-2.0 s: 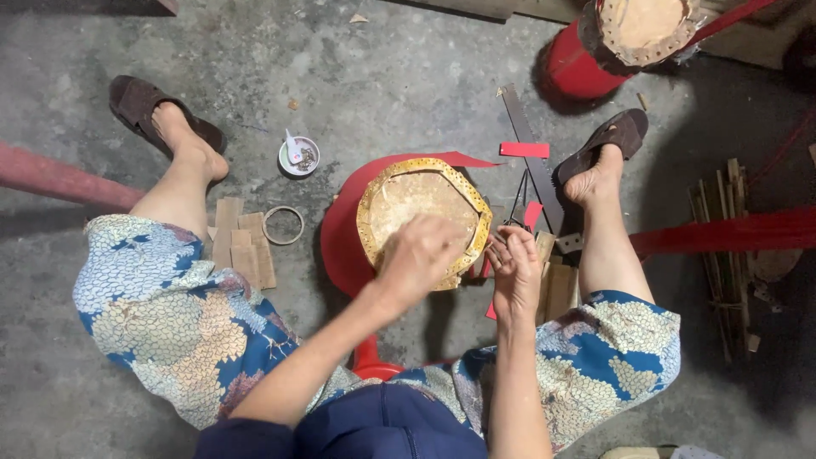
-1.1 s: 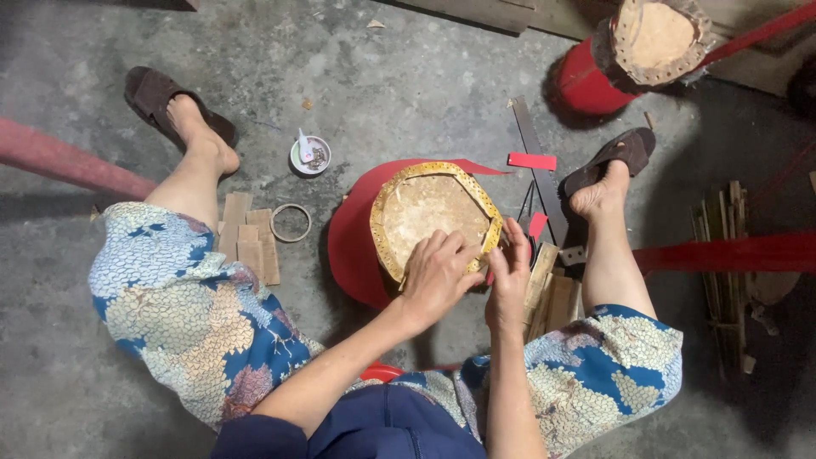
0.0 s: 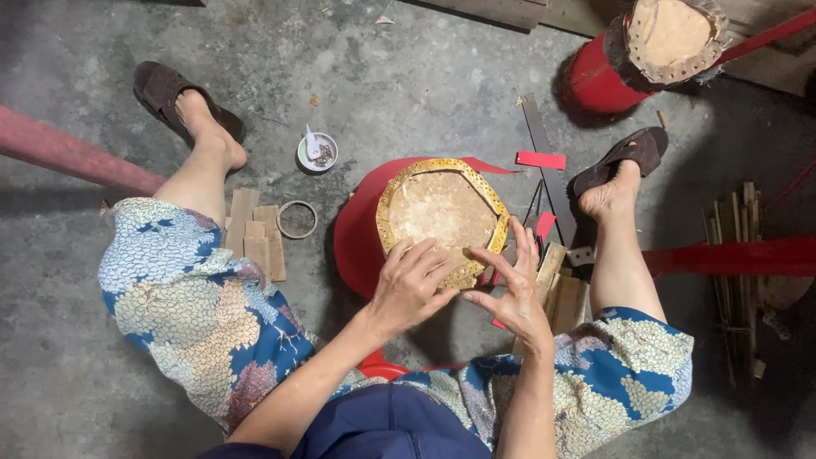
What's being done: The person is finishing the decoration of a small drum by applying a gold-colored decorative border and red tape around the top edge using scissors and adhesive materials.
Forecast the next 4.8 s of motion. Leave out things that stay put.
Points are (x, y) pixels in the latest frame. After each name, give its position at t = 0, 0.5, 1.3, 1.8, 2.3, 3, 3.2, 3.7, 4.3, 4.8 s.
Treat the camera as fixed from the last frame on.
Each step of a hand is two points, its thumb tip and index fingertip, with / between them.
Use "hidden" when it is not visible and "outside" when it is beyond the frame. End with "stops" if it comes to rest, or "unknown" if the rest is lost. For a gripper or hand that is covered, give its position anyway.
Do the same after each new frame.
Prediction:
large red wrapping sheet: (356, 227) (356, 227) (356, 227) (356, 227) (356, 227) (356, 227) (356, 227) (356, 227) (356, 227) (353, 245)
left hand: (460, 290)/(455, 263) (461, 287)/(455, 264) (460, 285)/(454, 266) (460, 284)/(454, 269) (459, 286)/(457, 273) (435, 194)/(432, 187) (449, 165)/(446, 161) (449, 176)/(455, 168) (395, 144)/(420, 152) (416, 166)/(429, 160)
right hand: (457, 295)/(469, 250) (466, 287)/(483, 240) (455, 283)/(462, 261) (457, 283)/(463, 261) (456, 286)/(463, 261) (459, 277)/(463, 261) (457, 278)/(462, 263) (470, 277)/(493, 245) (490, 281)/(481, 281) (632, 142)/(614, 150)

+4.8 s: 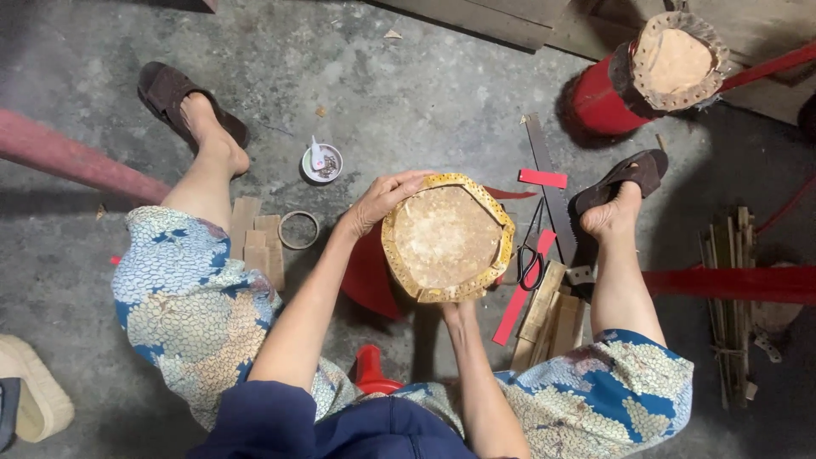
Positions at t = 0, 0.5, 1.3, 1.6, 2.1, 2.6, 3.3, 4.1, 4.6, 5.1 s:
small drum with gold border: (447, 237) (437, 216) (439, 203) stops
large red wrapping sheet: (366, 265) (359, 252) (337, 209) (343, 203) (345, 204) (335, 206) (319, 174) (290, 279) (345, 285) (364, 281)
red-handled pliers: hidden (496, 250) (496, 250) (496, 250) (499, 235) (512, 270) (492, 297) stops
left hand: (424, 183)/(436, 176) (404, 157)/(422, 152) (411, 274)/(358, 232) (367, 269)/(340, 226) (358, 258)/(348, 223) (349, 252)/(337, 214) (339, 240)/(337, 203) (369, 257)/(362, 225) (384, 262)/(370, 232) (389, 263)/(373, 231)
right hand: (630, 163)/(612, 170) (467, 263)/(453, 264) (506, 189)/(520, 140) (510, 192)/(537, 167) (487, 230)/(505, 214) (502, 273)/(525, 264) (505, 173)/(511, 166) (519, 237)/(517, 237) (499, 246)/(498, 245) (501, 247)/(501, 248)

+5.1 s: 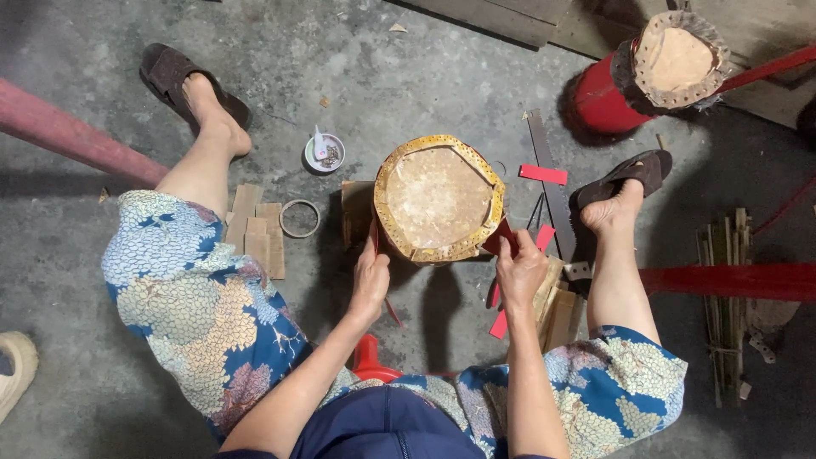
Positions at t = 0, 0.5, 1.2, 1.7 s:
large red wrapping sheet: (376, 229) (413, 292) (443, 275) (441, 262)
left hand: (391, 251)/(377, 220) (404, 255)/(387, 226) (431, 259)/(382, 229) (433, 267)/(390, 245)
right hand: (503, 240)/(503, 241) (492, 248)/(493, 246) (480, 250)/(480, 249) (481, 246)/(482, 245)

